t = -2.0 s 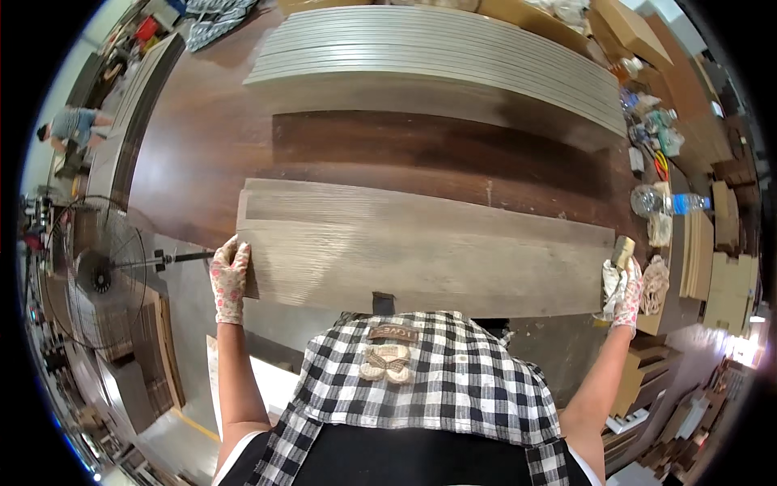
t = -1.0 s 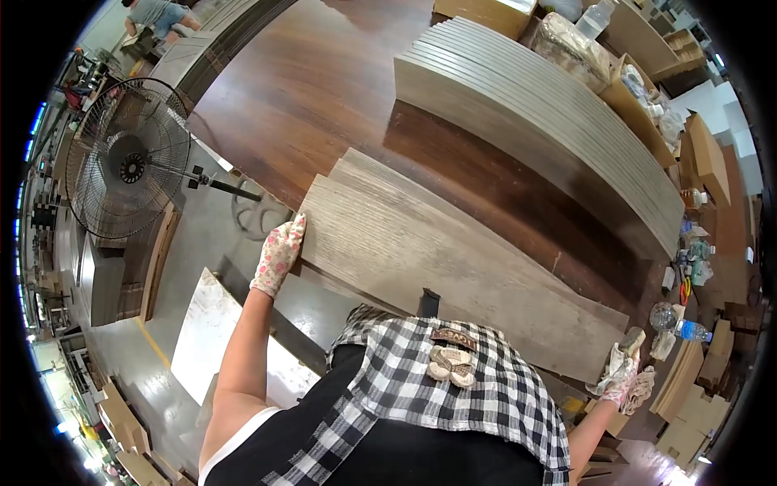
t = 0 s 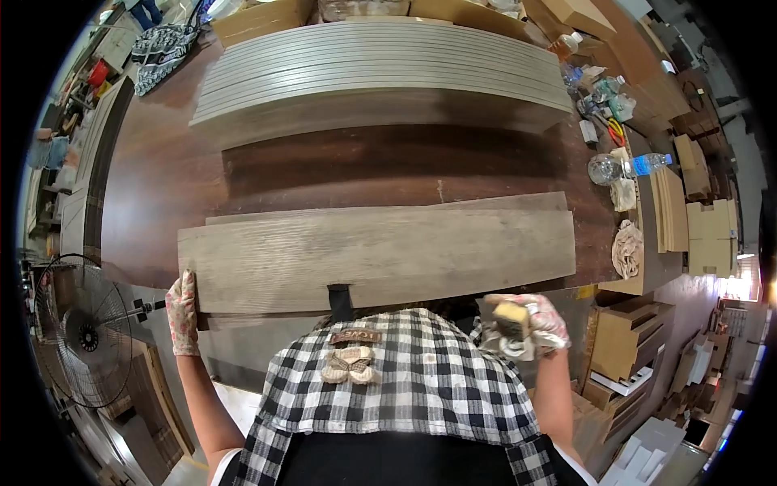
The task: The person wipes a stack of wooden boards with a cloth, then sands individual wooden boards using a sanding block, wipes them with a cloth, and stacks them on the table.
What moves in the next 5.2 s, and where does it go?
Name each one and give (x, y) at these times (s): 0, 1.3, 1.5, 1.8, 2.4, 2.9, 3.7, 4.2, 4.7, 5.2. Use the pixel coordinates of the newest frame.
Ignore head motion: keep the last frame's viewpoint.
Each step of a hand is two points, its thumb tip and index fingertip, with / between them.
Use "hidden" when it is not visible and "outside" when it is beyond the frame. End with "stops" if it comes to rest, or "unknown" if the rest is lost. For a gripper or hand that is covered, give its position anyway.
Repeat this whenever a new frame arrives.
sanding block: (510, 317) (189, 198) (190, 214) (317, 157) (475, 190) (319, 186) (480, 185) (232, 210) (485, 194) (574, 209)
white cloth: (506, 341) (236, 229) (244, 248) (356, 225) (472, 271) (340, 241) (505, 229) (288, 200) (525, 216) (575, 248)
thin bundle of grey wooden boards: (379, 258) (199, 260) (187, 254) (187, 230) (176, 197) (173, 185) (161, 213) stops
grey wooden board: (486, 203) (486, 203) (486, 203) (486, 203) (486, 203) (486, 203) (387, 236) (358, 240) (373, 235) (413, 242)
left hand: (187, 271)/(197, 277) (217, 411)/(221, 403) (203, 394)/(206, 388) (176, 355)/(171, 364) (185, 215)/(159, 201) (187, 210)/(165, 194) (225, 242)/(205, 225) (227, 246)/(206, 230) (220, 248)/(203, 231) (211, 241)/(201, 229)
right hand: (540, 313)/(512, 297) (200, 195)/(197, 198) (203, 196)/(202, 206) (332, 144)/(308, 163) (487, 192)/(461, 186) (349, 219)/(353, 178) (498, 192)/(499, 166) (243, 208)/(243, 193) (495, 202)/(491, 178) (582, 212)/(582, 205)

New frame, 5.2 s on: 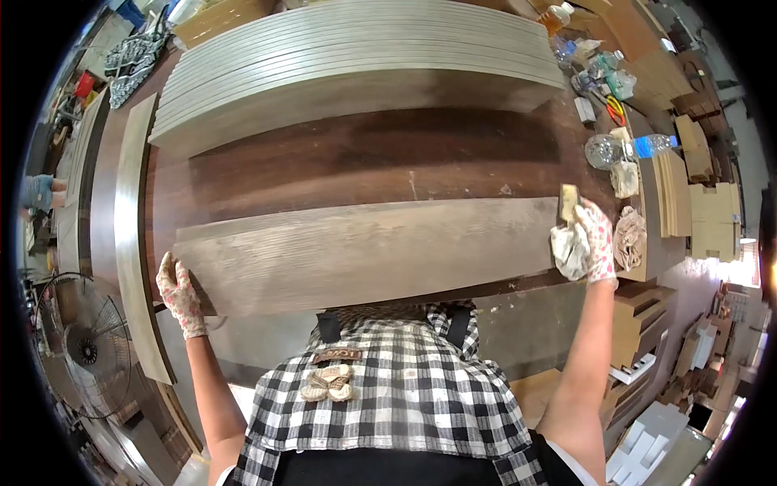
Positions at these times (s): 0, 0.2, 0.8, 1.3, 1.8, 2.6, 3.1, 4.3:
sanding block: (568, 204) (570, 213) (592, 191) outside (71, 167) (334, 201) (231, 233) (579, 209)
white cloth: (569, 250) (570, 256) (594, 241) (466, 22) (99, 156) (388, 240) (293, 224) (581, 249)
grey wooden board: (376, 255) (367, 257) (322, 286) (174, 310) (135, 320) (99, 254) stops
bundle of three grey wooden boards: hidden hidden (311, 249) (311, 249) (311, 249) (311, 249) (364, 249) (349, 266)
left hand: (178, 266)/(167, 255) (185, 275)/(175, 264) (181, 316)/(191, 322) (171, 402)/(179, 391) (221, 451)/(225, 440) (132, 357)/(117, 354) (191, 263)/(173, 244) (164, 269)/(157, 258)
right hand: (578, 209)/(578, 199) (578, 220)/(577, 211) (599, 209)/(600, 196) outside (69, 159)/(82, 145) (345, 206)/(343, 175) (247, 244)/(248, 221) (582, 207)/(595, 198)

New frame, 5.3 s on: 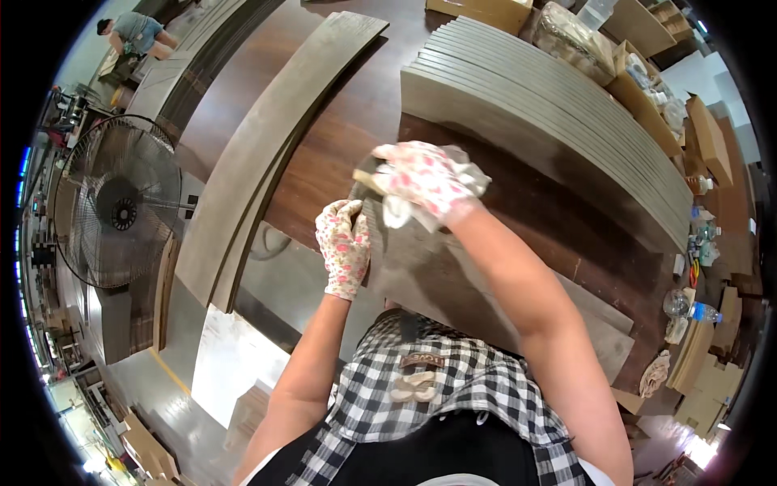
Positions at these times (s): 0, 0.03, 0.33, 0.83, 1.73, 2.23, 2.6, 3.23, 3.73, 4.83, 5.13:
sanding block: (368, 177) (360, 172) (475, 222) (646, 328) (604, 340) (626, 322) (468, 239) (434, 217) (632, 334) (673, 339) (673, 339)
white cloth: (425, 194) (415, 191) (508, 247) (635, 357) (593, 374) (609, 357) (512, 272) (496, 231) (648, 360) (618, 385) (560, 385)
bundle of three grey wooden boards: (474, 279) (472, 280) (467, 280) (479, 292) (441, 284) (443, 286) (421, 280) (439, 280) (445, 298) (423, 295) (444, 298)
left hand: (357, 218)/(354, 206) (358, 217)/(355, 205) (333, 214)/(330, 202) (296, 191)/(293, 181) (292, 197)/(290, 188) (278, 238)/(271, 233) (294, 255)/(296, 256) (302, 254)/(298, 246) (252, 224)/(251, 216) (228, 210)/(229, 200) (237, 201)/(239, 196)
right hand: (386, 185)/(389, 161) (370, 175)/(374, 156) (477, 233)/(474, 204) (644, 332)/(654, 324) (608, 344)/(611, 338) (632, 328)/(633, 323) (499, 246)/(505, 218) (458, 223)/(455, 196) (622, 336)/(635, 324) (634, 364)/(632, 366) (571, 357)/(578, 349)

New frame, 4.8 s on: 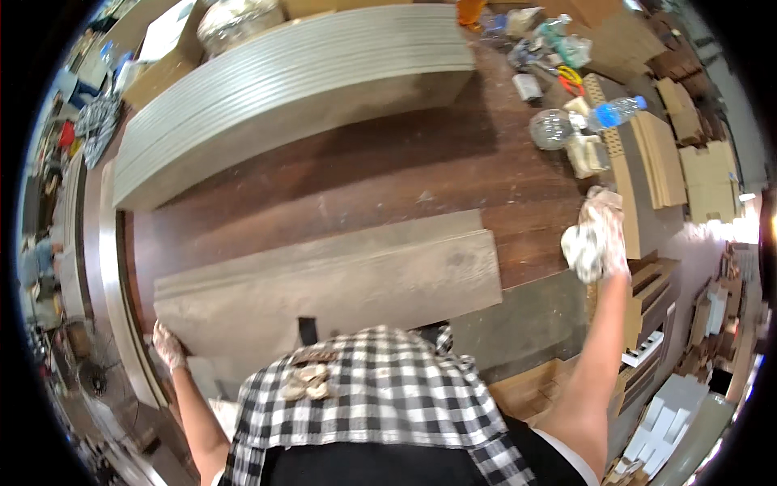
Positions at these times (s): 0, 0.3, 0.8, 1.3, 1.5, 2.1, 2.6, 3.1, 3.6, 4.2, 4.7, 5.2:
white cloth: (584, 249) (505, 292) (535, 260) (554, 241) (541, 234) (526, 264) (418, 292) (377, 259) (202, 269) (199, 229) (197, 228) (311, 245)
bundle of three grey wooden boards: (334, 292) (323, 289) (318, 305) (307, 295) (313, 283) (336, 272) (282, 298) (243, 295) (166, 297) (155, 282) (150, 263) (134, 246)
left hand: (162, 324)/(160, 317) (161, 314)/(162, 309) (193, 339)/(196, 342) (163, 340)/(172, 323) (162, 320)/(166, 309) (153, 320)/(158, 312) (129, 359)/(137, 333) (182, 438)/(184, 415) (218, 439)/(222, 427) (194, 404)/(196, 396) (184, 392)/(191, 383) (162, 253)/(157, 237)
right hand: (585, 218)/(586, 220) (493, 259)/(501, 246) (513, 224)/(516, 215) (544, 209)/(544, 200) (535, 206)/(533, 181) (514, 244)/(513, 226) (389, 287)/(388, 268) (352, 249)/(352, 233) (173, 247)/(176, 256) (155, 203)/(173, 202) (160, 222)/(162, 211) (284, 208)/(276, 202)

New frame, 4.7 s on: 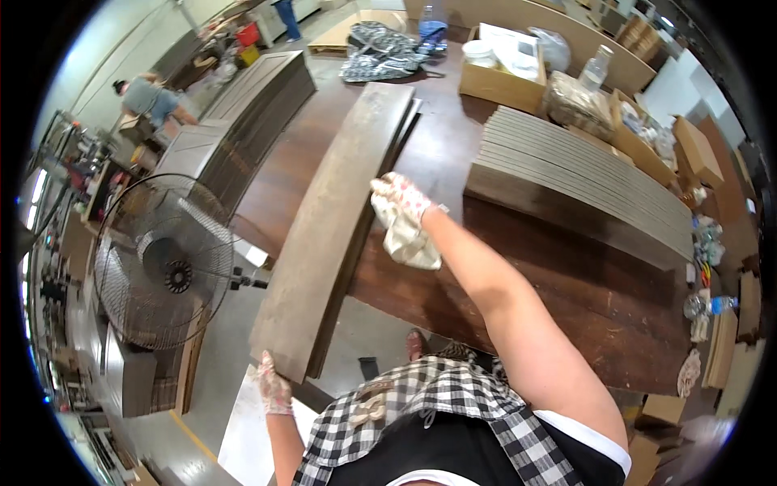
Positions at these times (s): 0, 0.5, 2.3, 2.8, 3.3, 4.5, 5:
white cloth: (406, 231) (541, 310) (640, 313) (653, 313) (475, 244) (660, 343) (642, 334)
bundle of three grey wooden boards: (330, 225) (359, 203) stops
grey wooden board: hidden hidden (530, 302) (520, 297) (539, 296) (541, 315) (534, 321)
left hand: (258, 355)/(268, 351) (386, 234)/(385, 214) (416, 239)/(408, 220) (419, 240)/(406, 220) (390, 246)/(389, 235) (383, 265)/(374, 253) (411, 286)/(410, 275)
right hand: (372, 197)/(374, 188) (514, 272)/(504, 262) (587, 312)/(590, 293) (634, 317)/(641, 308) (445, 279)/(435, 261) (665, 343)/(659, 328) (632, 336)/(636, 323)

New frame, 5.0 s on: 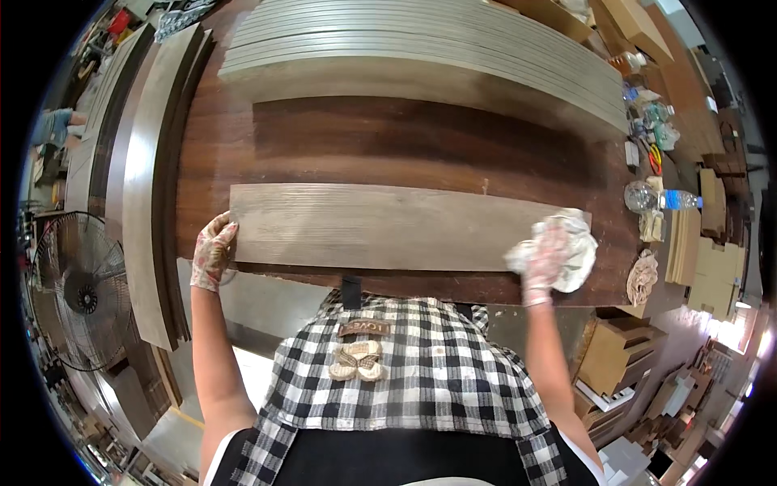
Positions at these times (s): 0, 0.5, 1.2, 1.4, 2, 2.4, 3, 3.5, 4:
sanding block: (651, 226) (651, 226) (650, 227) (655, 226) (328, 172) (286, 174) (551, 185) (615, 223) (655, 228)
white cloth: (559, 250) (458, 208) (629, 260) stops
grey wooden board: (407, 227) (401, 231) (388, 243) (387, 244) (391, 228) (398, 224) (416, 234) (413, 239) (400, 237)
left hand: (234, 226)/(236, 212) (228, 225)/(231, 214) (188, 226)/(195, 222) (189, 227)/(194, 221) (238, 230)/(239, 221) (280, 224)/(280, 213) (245, 225)/(248, 214) (208, 227)/(212, 215) (192, 228)/(197, 218)
right hand: (558, 238)/(565, 220) (419, 233)/(418, 212) (649, 229)/(664, 232) (653, 226)/(665, 230) (349, 179)/(344, 151) (299, 176)/(293, 155) (555, 200)/(554, 178) (610, 227)/(612, 208) (661, 229)/(671, 234)

